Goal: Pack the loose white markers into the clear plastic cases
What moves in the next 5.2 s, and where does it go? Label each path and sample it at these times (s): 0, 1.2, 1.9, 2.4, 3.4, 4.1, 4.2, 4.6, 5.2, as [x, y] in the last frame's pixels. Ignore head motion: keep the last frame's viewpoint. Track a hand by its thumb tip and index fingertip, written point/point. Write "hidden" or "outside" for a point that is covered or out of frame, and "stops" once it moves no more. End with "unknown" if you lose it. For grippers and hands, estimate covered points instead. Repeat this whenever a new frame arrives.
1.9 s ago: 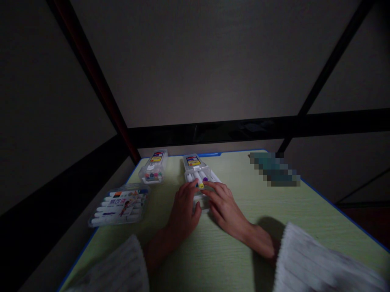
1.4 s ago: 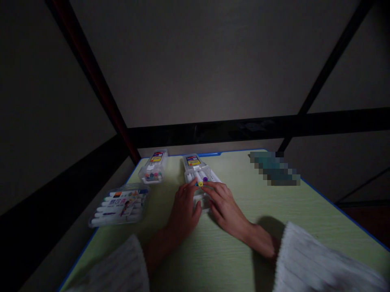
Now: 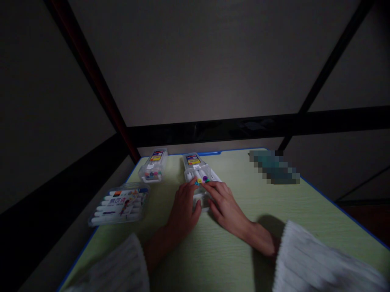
white marker with red cap: [216, 176] [216, 176] [216, 176] [216, 176] [221, 174] [230, 181] [231, 185] [231, 194] [226, 194]
right hand: [211, 201]/[199, 184] [224, 186]/[224, 184] [223, 186]/[225, 186] [225, 185]/[226, 185] [226, 180]/[227, 180] [233, 186]/[238, 185] [235, 189]/[239, 190] [239, 197]/[244, 202] [240, 199]/[248, 198]

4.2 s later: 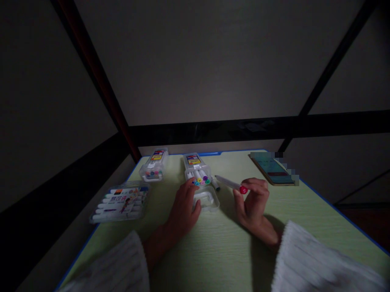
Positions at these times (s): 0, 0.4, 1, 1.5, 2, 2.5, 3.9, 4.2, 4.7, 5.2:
white marker with red cap: [232, 184] [232, 192] [227, 192] [221, 191] [214, 191] [209, 191] [201, 184] [200, 182] [197, 177] [193, 174]
left hand: [196, 201]/[201, 190] [196, 201]/[201, 190] [196, 201]/[201, 190] [197, 201]/[203, 191] [197, 202]/[202, 185] [197, 201]/[202, 182] [197, 202]/[199, 179] [196, 202]/[197, 178] [196, 201]/[199, 179] [192, 199]/[196, 181]
right hand: [235, 188]/[240, 189] [239, 196]/[244, 201] [240, 198]/[248, 198] [230, 198]/[236, 199] [220, 201]/[225, 202] [215, 206]/[212, 200] [211, 203]/[203, 187] stops

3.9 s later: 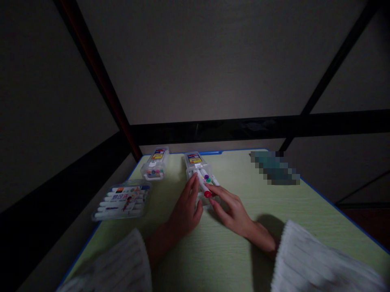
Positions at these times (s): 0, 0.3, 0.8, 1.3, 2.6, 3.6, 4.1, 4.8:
white marker with red cap: [203, 183] [201, 181] [198, 176] [195, 173] stops
white marker with dark green cap: [216, 181] [216, 181] [216, 181] [216, 181] [216, 181] [221, 176] [223, 175] [230, 183]
left hand: [198, 201]/[200, 178] [198, 200]/[199, 177] [197, 200]/[200, 178] [193, 197]/[198, 179] [195, 195]/[196, 177] [195, 197]/[196, 177] [196, 200]/[204, 190] [198, 201]/[206, 195]
right hand: [213, 202]/[204, 186] [212, 201]/[204, 184] [211, 202]/[204, 183] [210, 202]/[203, 186] [218, 188]/[223, 186] [225, 180]/[227, 180] [225, 177]/[229, 174] [234, 185]/[236, 180]

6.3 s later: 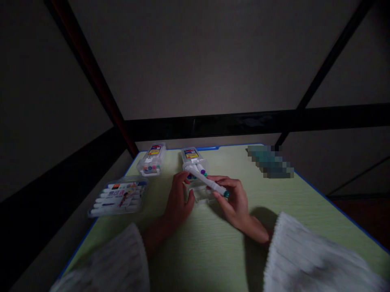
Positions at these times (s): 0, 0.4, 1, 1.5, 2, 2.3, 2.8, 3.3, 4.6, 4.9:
white marker with dark green cap: [208, 182] [208, 184] [208, 184] [208, 187] [211, 184] [205, 184] [199, 182] [194, 180] [190, 177] [189, 176]
left hand: [190, 191]/[191, 174] [194, 193]/[199, 179] [200, 197]/[203, 200] [203, 199]/[206, 200] [203, 198]/[204, 203] [202, 198]/[205, 202] [196, 195]/[201, 195] [192, 192]/[195, 193] [188, 185]/[193, 181] [187, 184]/[192, 178]
right hand: [213, 194]/[219, 187] [208, 195]/[212, 187] [210, 196]/[205, 183] [218, 197]/[210, 187] [219, 194]/[212, 186] [211, 196]/[205, 186] [206, 198]/[201, 189] [203, 198]/[199, 188] [203, 198]/[199, 201] [203, 199]/[199, 202]

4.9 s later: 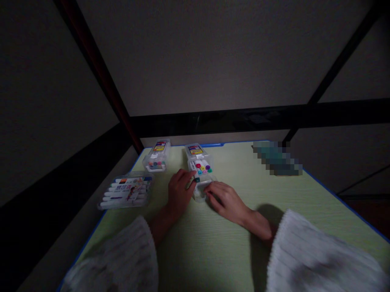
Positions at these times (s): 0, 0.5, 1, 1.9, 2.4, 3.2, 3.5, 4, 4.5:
left hand: [192, 179]/[197, 173] [196, 177]/[197, 171] [194, 177]/[197, 174] [194, 177]/[195, 168] [192, 179]/[194, 164] [193, 180]/[197, 164] [192, 180]/[197, 164] [194, 180]/[204, 167] [192, 179]/[195, 166]

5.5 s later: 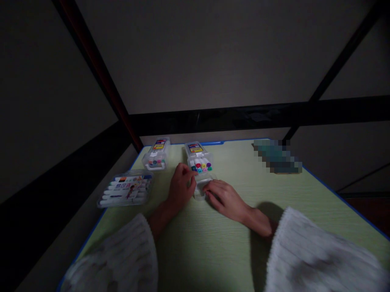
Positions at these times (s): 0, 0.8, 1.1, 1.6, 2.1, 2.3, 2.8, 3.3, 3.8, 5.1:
clear plastic marker case with hinged end lid: [199, 163] [200, 163] [199, 165] [200, 168] stops
left hand: [192, 178]/[199, 175] [187, 176]/[189, 167] [188, 173]/[189, 159] [190, 172]/[194, 162] [190, 173]/[196, 166] [191, 174]/[196, 166] [197, 182]/[199, 169] [203, 185]/[201, 169] [202, 184]/[201, 171] [203, 183]/[203, 166]
right hand: [207, 193]/[204, 196] [207, 194]/[204, 197] [205, 202]/[200, 203] [208, 204]/[199, 203] [208, 197]/[203, 184] [209, 195]/[203, 182] [209, 191]/[209, 171] [209, 185]/[209, 168] stops

